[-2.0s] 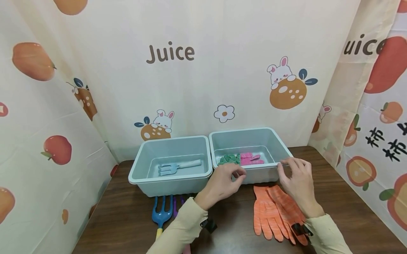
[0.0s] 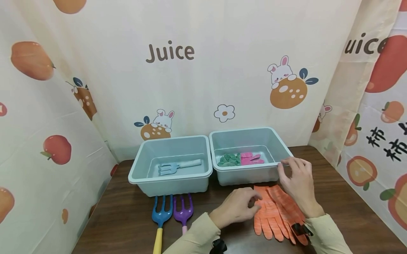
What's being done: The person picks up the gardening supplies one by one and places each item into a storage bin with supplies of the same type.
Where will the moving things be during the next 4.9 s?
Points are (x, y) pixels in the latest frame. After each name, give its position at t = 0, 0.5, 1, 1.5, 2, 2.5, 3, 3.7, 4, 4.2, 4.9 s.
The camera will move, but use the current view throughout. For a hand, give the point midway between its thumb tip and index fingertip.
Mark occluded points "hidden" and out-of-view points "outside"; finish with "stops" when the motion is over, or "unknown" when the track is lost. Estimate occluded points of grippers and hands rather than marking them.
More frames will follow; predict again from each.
orange gardening glove: (268, 213) (268, 213) (268, 213) (265, 216) (264, 221) (265, 216) (266, 215) (265, 209) (266, 208) (266, 207) (267, 201)
left hand: (262, 205) (268, 211) (267, 214) (264, 221) (262, 222) (261, 215) (262, 208) (260, 200) (259, 199) (259, 197) (259, 194)

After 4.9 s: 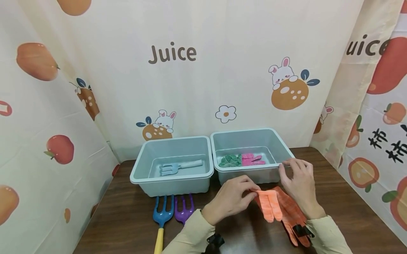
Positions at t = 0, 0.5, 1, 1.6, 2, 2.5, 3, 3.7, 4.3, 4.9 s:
orange gardening glove: (268, 202) (269, 195) (268, 190) (268, 185) (265, 178) (258, 168) (255, 163) (252, 159) (249, 155) (248, 153)
left hand: (260, 194) (259, 190) (259, 186) (258, 180) (254, 174) (246, 165) (245, 160) (241, 156) (240, 153) (239, 152)

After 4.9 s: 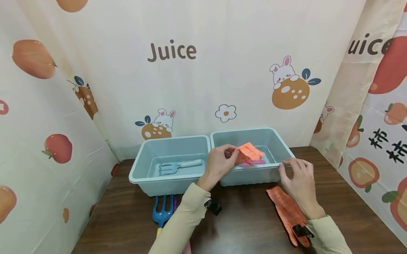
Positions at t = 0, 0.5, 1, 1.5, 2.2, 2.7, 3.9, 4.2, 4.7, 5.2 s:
left hand: (239, 152) (237, 152) (239, 154) (244, 159) (249, 168) (250, 172) (252, 177) (257, 178) (266, 186) (270, 193)

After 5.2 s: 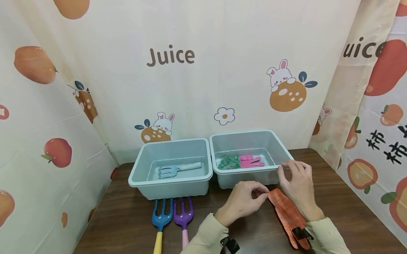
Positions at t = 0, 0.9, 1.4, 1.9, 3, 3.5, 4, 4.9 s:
orange gardening glove: (288, 214) (288, 214) (288, 214) (289, 215) (284, 222) (280, 224) (284, 223) (282, 220)
left hand: (269, 195) (277, 208) (281, 212) (285, 215) (282, 226) (279, 218) (280, 212) (271, 209)

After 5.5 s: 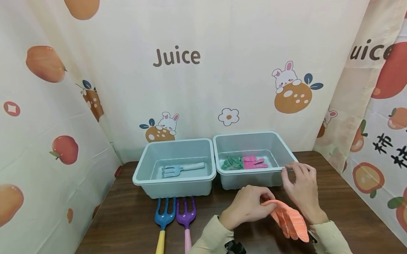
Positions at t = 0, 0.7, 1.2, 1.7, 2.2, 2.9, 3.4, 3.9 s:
orange gardening glove: (288, 218) (287, 212) (284, 205) (274, 188) (266, 175) (259, 164) (254, 154) (253, 158)
left hand: (277, 205) (277, 199) (273, 193) (263, 178) (255, 168) (247, 158) (241, 153) (240, 152)

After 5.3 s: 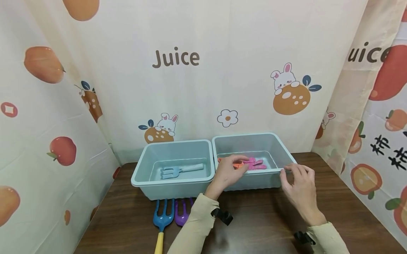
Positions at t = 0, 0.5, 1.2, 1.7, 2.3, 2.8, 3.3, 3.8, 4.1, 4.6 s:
left hand: (250, 163) (248, 168) (248, 172) (248, 176) (241, 178) (233, 181) (217, 187) (208, 190) (203, 193) (195, 202)
right hand: (286, 172) (286, 172) (286, 172) (286, 172) (286, 172) (286, 173) (283, 173) (271, 176) (262, 178) (251, 180)

